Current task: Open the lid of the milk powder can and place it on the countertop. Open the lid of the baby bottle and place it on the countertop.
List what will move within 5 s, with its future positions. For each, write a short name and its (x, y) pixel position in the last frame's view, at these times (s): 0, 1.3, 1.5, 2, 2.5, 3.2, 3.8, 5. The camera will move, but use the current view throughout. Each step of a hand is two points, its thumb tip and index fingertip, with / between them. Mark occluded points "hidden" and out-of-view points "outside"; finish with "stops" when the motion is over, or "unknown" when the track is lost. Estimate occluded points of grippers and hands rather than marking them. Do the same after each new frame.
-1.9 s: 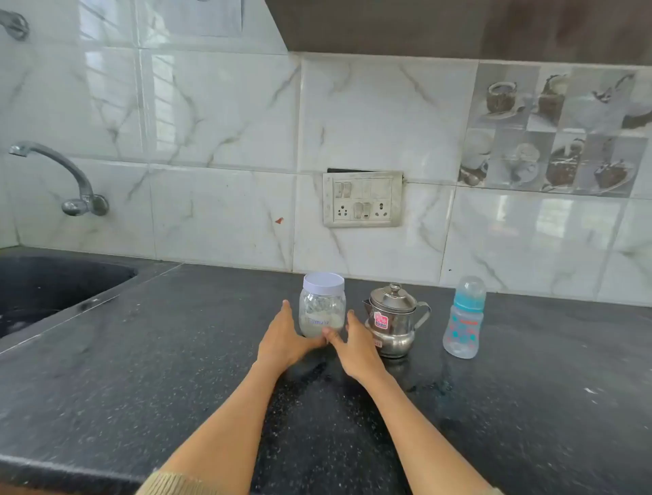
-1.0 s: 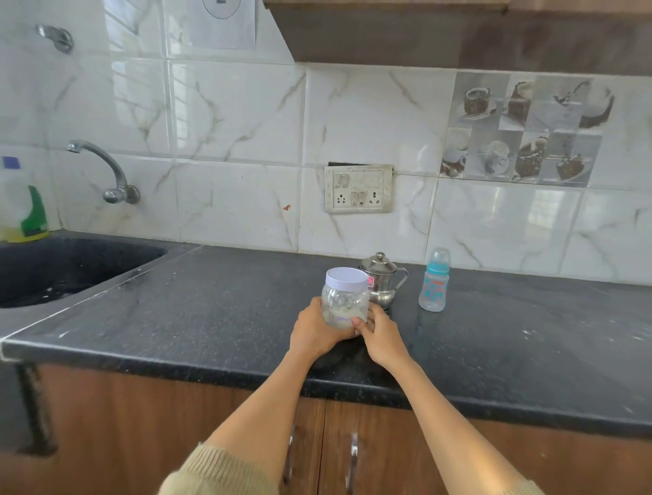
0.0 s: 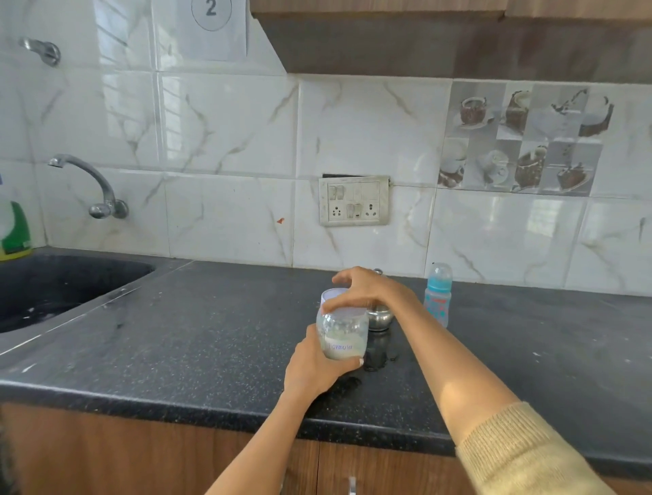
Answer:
clear milk powder jar: (343, 333) (343, 332) (342, 332) (343, 333) (343, 329) (303, 312) (294, 300) (293, 304)
lavender jar lid: (337, 300) (341, 303) (338, 300) (343, 303) (336, 278) (336, 334) (298, 355) (298, 356)
left hand: (363, 359)/(328, 326) (362, 357)/(326, 325) (363, 358)/(326, 326) (363, 358)/(326, 325) (363, 358)/(326, 328) (325, 344)/(301, 321) (309, 328)/(296, 316) (435, 332)/(404, 305)
right hand: (321, 310)/(334, 284) (327, 308)/(321, 282) (323, 310)/(336, 290) (321, 307)/(319, 282) (323, 289)/(322, 266) (329, 331)/(343, 319) (288, 374)/(313, 350) (429, 308)/(456, 301)

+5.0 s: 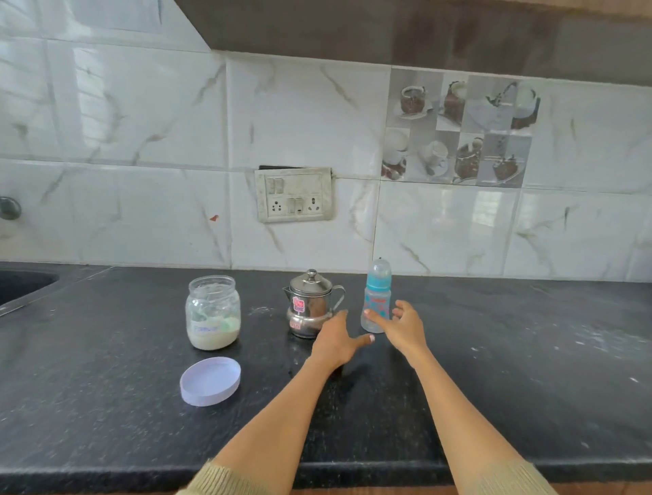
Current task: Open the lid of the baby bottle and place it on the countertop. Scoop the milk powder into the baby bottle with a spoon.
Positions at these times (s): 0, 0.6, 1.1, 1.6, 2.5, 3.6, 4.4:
printed baby bottle: (376, 310) (365, 320) (303, 363) (300, 362) (301, 356) (302, 355) (282, 367)
teal and clear bottle cap: (379, 275) (368, 286) (306, 313) (299, 312) (308, 292) (365, 356) (359, 351)
left hand: (373, 335)/(343, 307) (379, 337)/(361, 319) (322, 368)/(303, 348) (325, 363)/(299, 343) (323, 363)/(297, 341) (322, 364)/(293, 341) (225, 327)/(175, 300)
right hand: (367, 309)/(397, 299) (354, 318)/(373, 307) (284, 358)/(313, 334) (288, 330)/(306, 313) (304, 306)/(295, 282) (345, 359)/(372, 320) (214, 248)/(222, 258)

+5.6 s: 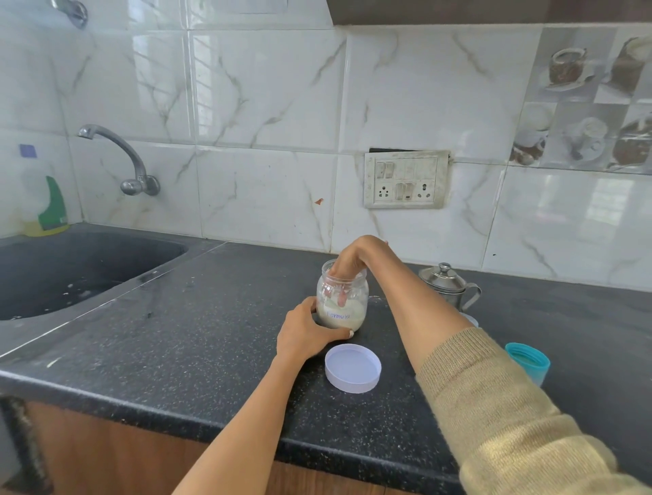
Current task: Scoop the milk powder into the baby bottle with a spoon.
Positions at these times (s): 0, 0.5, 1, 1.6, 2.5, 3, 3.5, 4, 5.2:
printed baby bottle: (469, 327) (469, 327) (469, 327) (469, 327) (469, 327) (487, 390) (483, 387) (482, 385) (470, 379)
pale green plastic spoon: hidden hidden (339, 285) (341, 278) (403, 255) (486, 312) (478, 315) (473, 318) (362, 255)
left hand: (354, 329)/(325, 300) (353, 327)/(324, 302) (353, 328)/(325, 303) (354, 330)/(326, 306) (409, 316)/(357, 273) (479, 383)/(430, 355) (464, 379)/(433, 350) (460, 376)/(432, 349) (349, 311)/(307, 290)
right hand: (323, 310)/(334, 277) (310, 272)/(330, 293) (338, 271)/(339, 273) (343, 264)/(345, 269) (429, 255)/(432, 261) (521, 317)/(528, 323) (494, 296)/(497, 298) (495, 301)/(490, 308) (380, 254)/(382, 255)

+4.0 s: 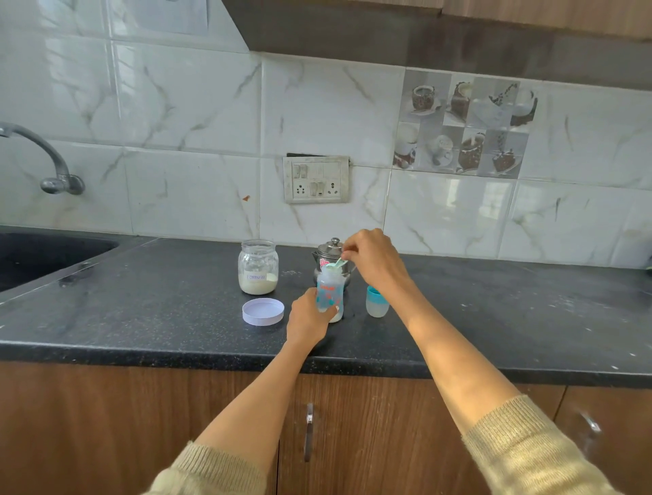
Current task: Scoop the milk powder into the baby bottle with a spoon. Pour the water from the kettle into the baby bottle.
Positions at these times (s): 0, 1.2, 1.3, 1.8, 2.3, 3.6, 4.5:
printed baby bottle: (330, 294) (314, 283) (314, 283) (314, 283) (314, 283) (329, 287) (327, 289)
pale green plastic spoon: (337, 263) (273, 233) (269, 238) hidden hidden hidden hidden
small steel kettle: (332, 262) (332, 262) (332, 262) (332, 262) (332, 262) (344, 257) (366, 259)
left hand: (335, 305)/(320, 293) (261, 272)/(229, 261) (263, 276)/(229, 263) (267, 284)/(251, 273) (296, 243)/(257, 228) (345, 303)/(329, 289) (345, 302)/(324, 290)
right hand: (348, 251)/(347, 256) (286, 231)/(287, 233) (279, 234)/(282, 236) (263, 237)/(275, 246) (325, 211)/(336, 219) (359, 243)/(355, 249) (373, 233)/(380, 241)

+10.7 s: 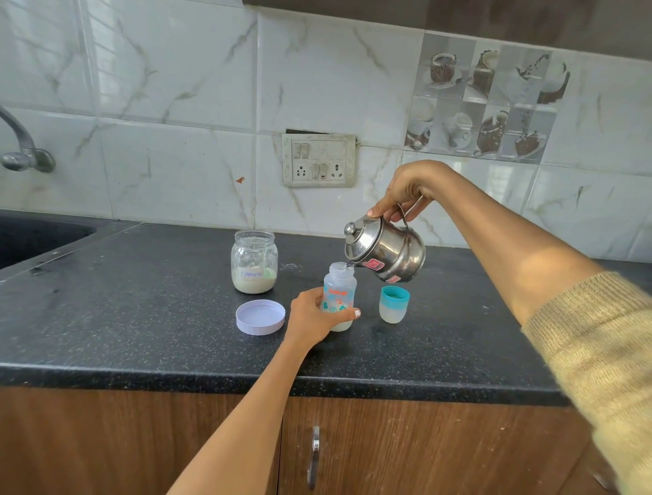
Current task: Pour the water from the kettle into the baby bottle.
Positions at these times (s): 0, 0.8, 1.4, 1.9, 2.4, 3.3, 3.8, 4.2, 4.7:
right hand: (369, 216)/(384, 217) (361, 214)/(376, 215) (359, 212)/(376, 214) (356, 214)/(375, 216) (355, 214)/(374, 215) (353, 215)/(372, 214) stops

